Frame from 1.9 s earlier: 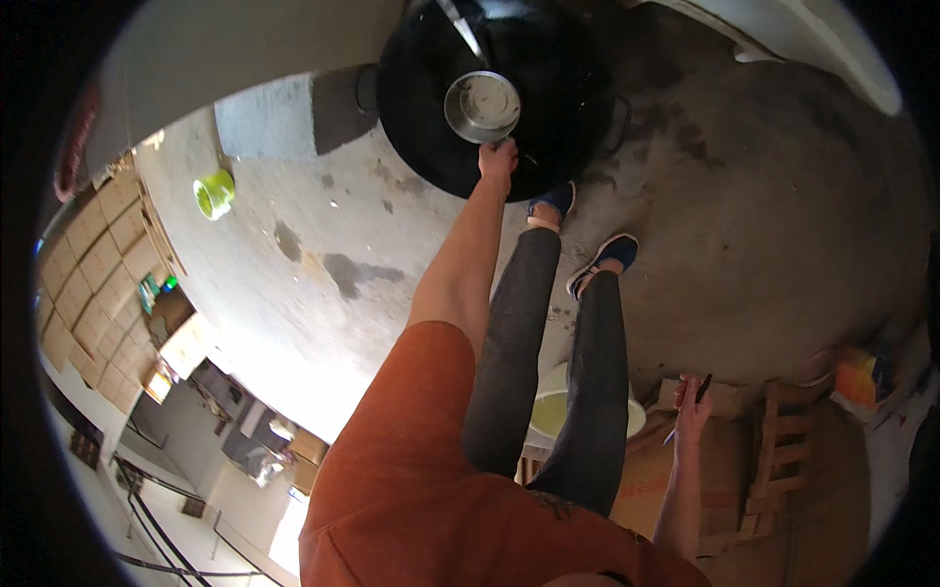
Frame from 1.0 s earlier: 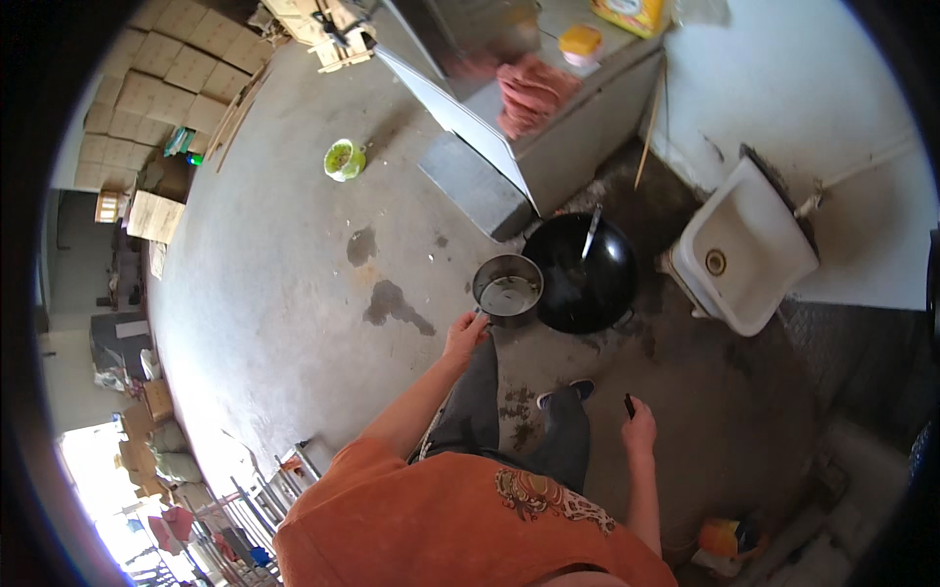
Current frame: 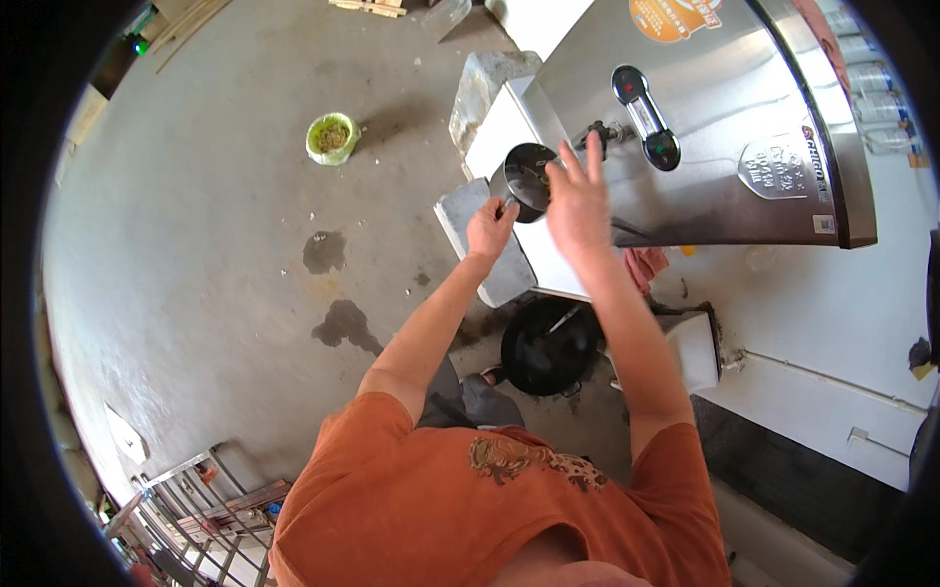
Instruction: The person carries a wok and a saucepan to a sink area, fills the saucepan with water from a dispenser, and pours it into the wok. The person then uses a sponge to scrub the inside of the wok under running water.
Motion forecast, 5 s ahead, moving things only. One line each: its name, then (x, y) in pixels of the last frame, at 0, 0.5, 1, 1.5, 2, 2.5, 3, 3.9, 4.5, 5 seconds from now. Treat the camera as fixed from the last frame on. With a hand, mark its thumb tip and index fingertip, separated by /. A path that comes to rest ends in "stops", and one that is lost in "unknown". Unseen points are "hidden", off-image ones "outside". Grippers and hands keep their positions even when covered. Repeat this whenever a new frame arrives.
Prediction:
small steel saucepan: (526, 181) (513, 190) (505, 201) (500, 185) (507, 184) (520, 181) stops
pair of black chopsticks: (599, 144) (614, 179) (660, 257) (781, 397) (791, 411) (796, 441) (788, 441) (772, 393) (669, 291) (620, 195)
left hand: (514, 209)/(503, 213) (502, 211)/(496, 221) (492, 219)/(486, 229) (486, 204)/(480, 214) (491, 202)/(482, 212) (501, 200)/(493, 208) stops
right hand: (566, 180)/(566, 156) (605, 185)/(616, 159) (637, 218)/(647, 229) (827, 427)/(806, 292) (859, 398)/(842, 250) (868, 436)/(881, 287) (843, 449)/(851, 310) (871, 416)/(840, 267) (627, 266)/(622, 274) (584, 173)/(592, 152)

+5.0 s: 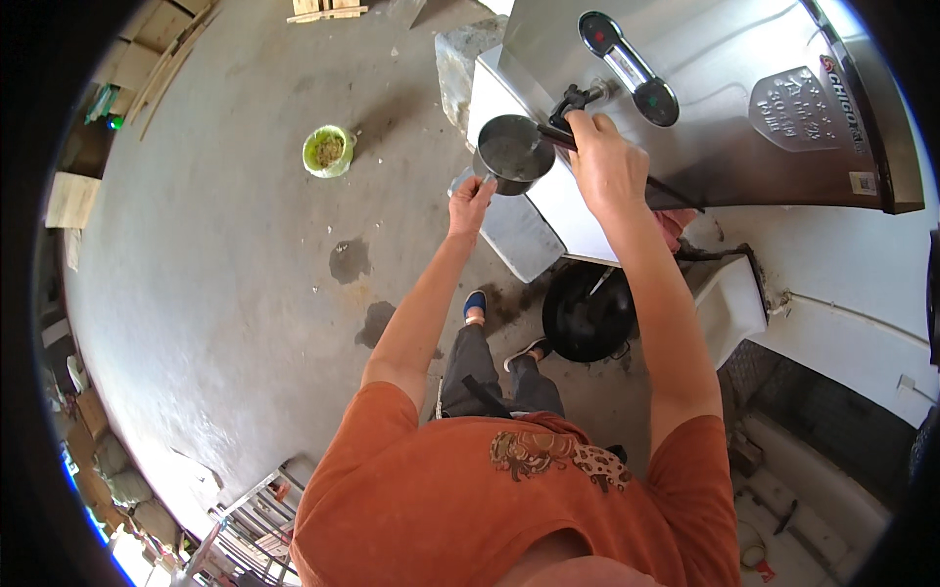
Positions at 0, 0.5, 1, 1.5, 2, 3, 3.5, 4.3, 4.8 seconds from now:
small steel saucepan: (514, 153) (514, 168) (574, 285) (594, 355) (585, 342) (597, 307) (601, 312) (601, 341) (599, 339)
pair of black chopsticks: (617, 164) (629, 194) (662, 349) (614, 372) (606, 359) (584, 346) (583, 354) (628, 370) (607, 353)
black dispenser tap lever: (570, 104) (585, 84) stops
left hand: (493, 182)/(490, 194) (481, 202)/(477, 213) (539, 308)/(532, 310) (580, 348)/(576, 353) (570, 344)/(565, 346) (575, 319)/(574, 317) (577, 322)/(578, 319) (577, 338)/(578, 340) (582, 336)/(578, 340)
right hand: (571, 147)/(574, 121) (608, 178)/(607, 171) (696, 346)/(673, 343) (616, 374)/(615, 370) (611, 360)/(610, 356) (593, 355)/(589, 350) (590, 366)/(587, 362) (626, 376)/(631, 372) (612, 359)/(611, 355)

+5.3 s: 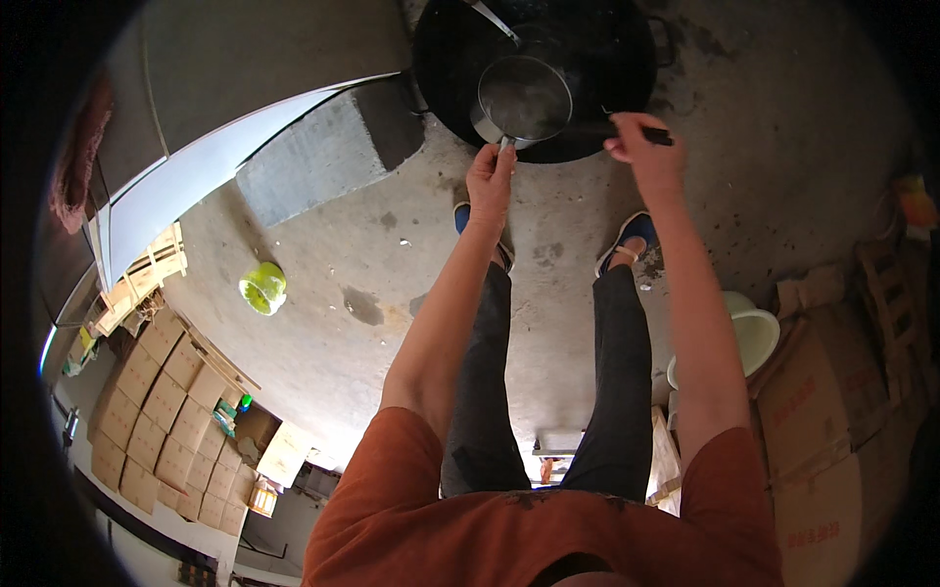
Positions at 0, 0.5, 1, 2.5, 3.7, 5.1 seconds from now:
small steel saucepan: (521, 101) (491, 81) (478, 70) (247, 503) (114, 366) (107, 360)
pair of black chopsticks: (614, 132) (636, 129) (709, 223) hidden hidden hidden
left hand: (511, 149)/(515, 160) (499, 132)/(492, 135) (466, 156)/(468, 148) (273, 491)/(269, 501) (145, 386)/(153, 382) (156, 401)/(169, 398)
right hand: (616, 114)/(610, 113) (647, 123)/(638, 114) (725, 231)/(718, 215) unknown

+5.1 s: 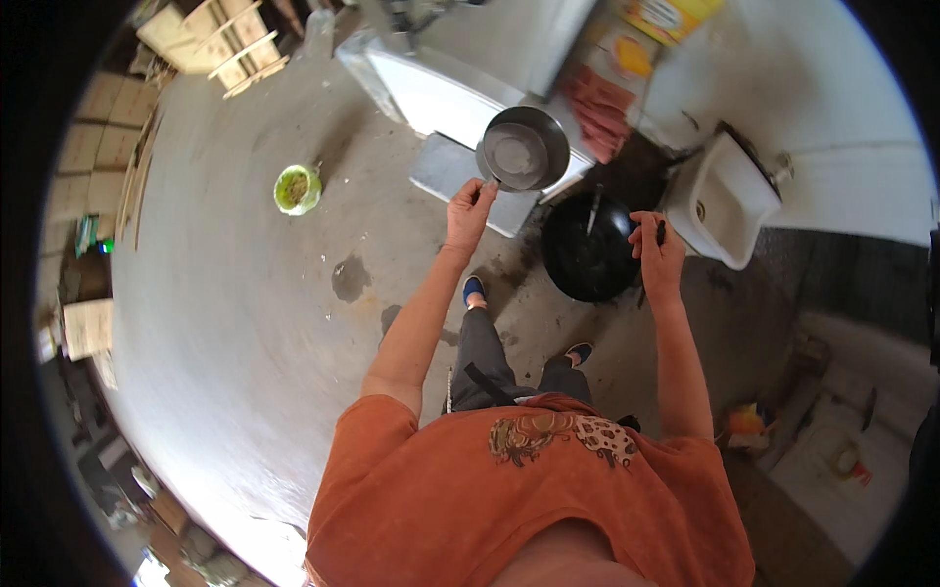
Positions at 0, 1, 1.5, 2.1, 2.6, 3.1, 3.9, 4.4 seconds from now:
small steel saucepan: (523, 150) (639, 254) (702, 247) (738, 201) (753, 185) (746, 189) (757, 195) (774, 203)
pair of black chopsticks: (652, 261) (725, 406) (742, 342) (785, 180) (782, 175) (782, 179) (755, 259) (774, 269)
left hand: (494, 188)/(492, 197) (628, 276)/(625, 277) (676, 260)/(667, 266) (727, 208)/(720, 215) (744, 190)/(740, 199) (738, 194)/(734, 202) (753, 220)/(754, 227) (748, 211)/(749, 213)
right hand: (646, 218)/(632, 220) (721, 398)/(722, 394) (739, 334)/(735, 332) (780, 176)/(781, 183) (781, 176)/(780, 168) (784, 185)/(783, 185) (758, 217)/(752, 226) (776, 224)/(771, 230)

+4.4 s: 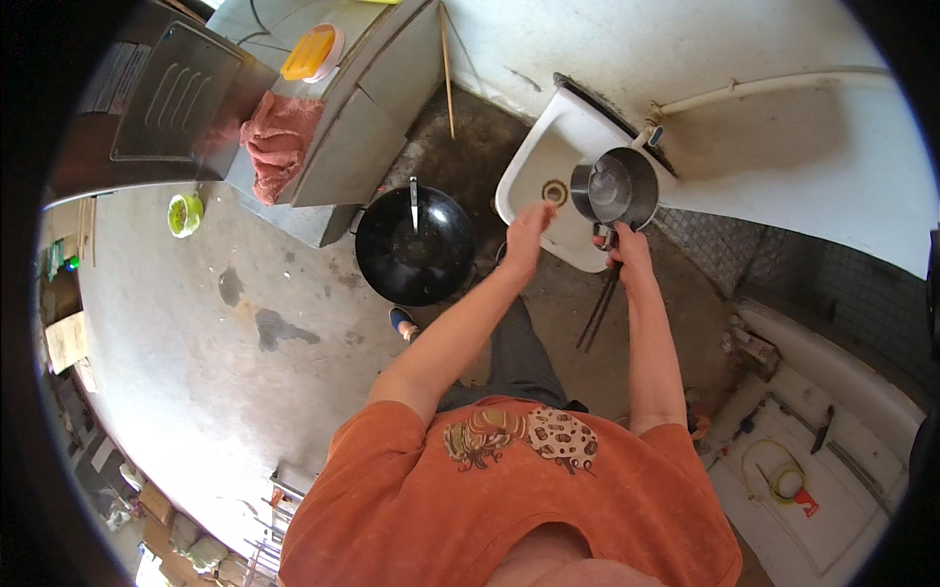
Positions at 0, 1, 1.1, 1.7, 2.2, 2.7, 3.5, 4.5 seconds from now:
small steel saucepan: (615, 189) (632, 184) (632, 181) (635, 158) (623, 151) (620, 175) (562, 165) (527, 176)
pair of black chopsticks: (605, 293) (692, 248) (693, 249) (637, 254) (653, 258) (648, 273) (691, 254) (608, 238)
left hand: (542, 208)/(554, 209) (571, 167)/(592, 166) (572, 156)/(595, 156) (624, 173)/(608, 141) (603, 112)/(629, 119) (562, 93)/(598, 95) (538, 183)/(506, 149) (486, 187)/(469, 144)
right hand: (617, 223)/(607, 231) (626, 224)/(638, 222) (632, 221)/(642, 223) (643, 208)/(643, 228) (677, 213)/(674, 233) (649, 234)/(653, 254) (705, 246)/(701, 239) (576, 190)/(567, 196)

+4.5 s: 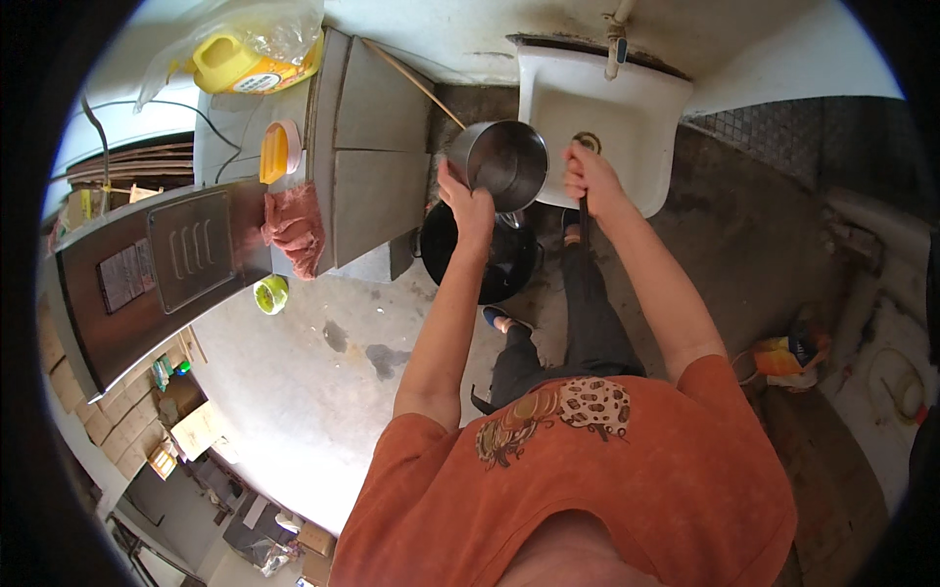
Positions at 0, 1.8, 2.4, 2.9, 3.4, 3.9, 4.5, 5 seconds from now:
small steel saucepan: (498, 166) (332, 212) (284, 218) (263, 243) (274, 238) stops
pair of black chopsticks: (583, 205) (643, 157) (438, 144) (320, 166) (328, 123) stops
left hand: (475, 190)/(439, 159) (336, 244)/(327, 238) (280, 243)/(296, 237) (377, 361)/(381, 358) (285, 570)/outside outside outside outside
right hand: (569, 149)/(563, 159) (619, 160)/(627, 157) (328, 223)/(340, 219) (290, 260)/(279, 254) (297, 207)/(276, 188) (496, 313)/(486, 297) (712, 344)/(710, 341) (682, 363)/(684, 356)

